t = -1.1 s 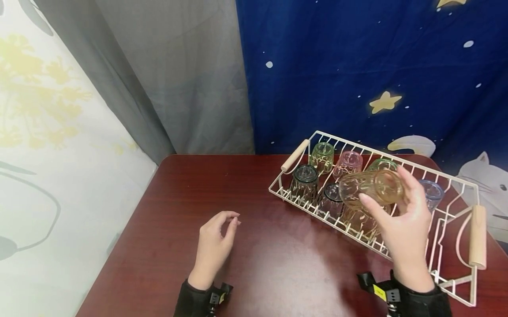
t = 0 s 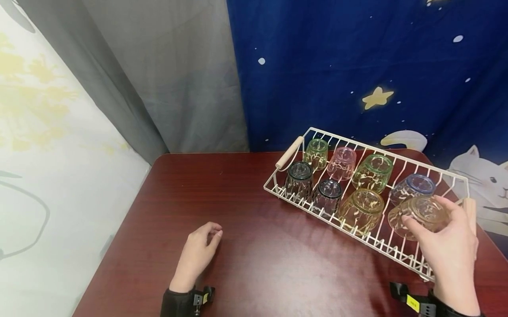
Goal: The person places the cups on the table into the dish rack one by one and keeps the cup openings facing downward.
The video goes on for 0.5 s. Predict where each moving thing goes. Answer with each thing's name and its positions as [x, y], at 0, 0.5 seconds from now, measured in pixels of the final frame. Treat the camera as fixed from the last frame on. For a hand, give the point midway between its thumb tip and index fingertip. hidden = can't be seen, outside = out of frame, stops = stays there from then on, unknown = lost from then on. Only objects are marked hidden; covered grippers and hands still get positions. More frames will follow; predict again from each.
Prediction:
amber glass cup: [418, 217] [406, 229]
right hand: [425, 208] [414, 215]

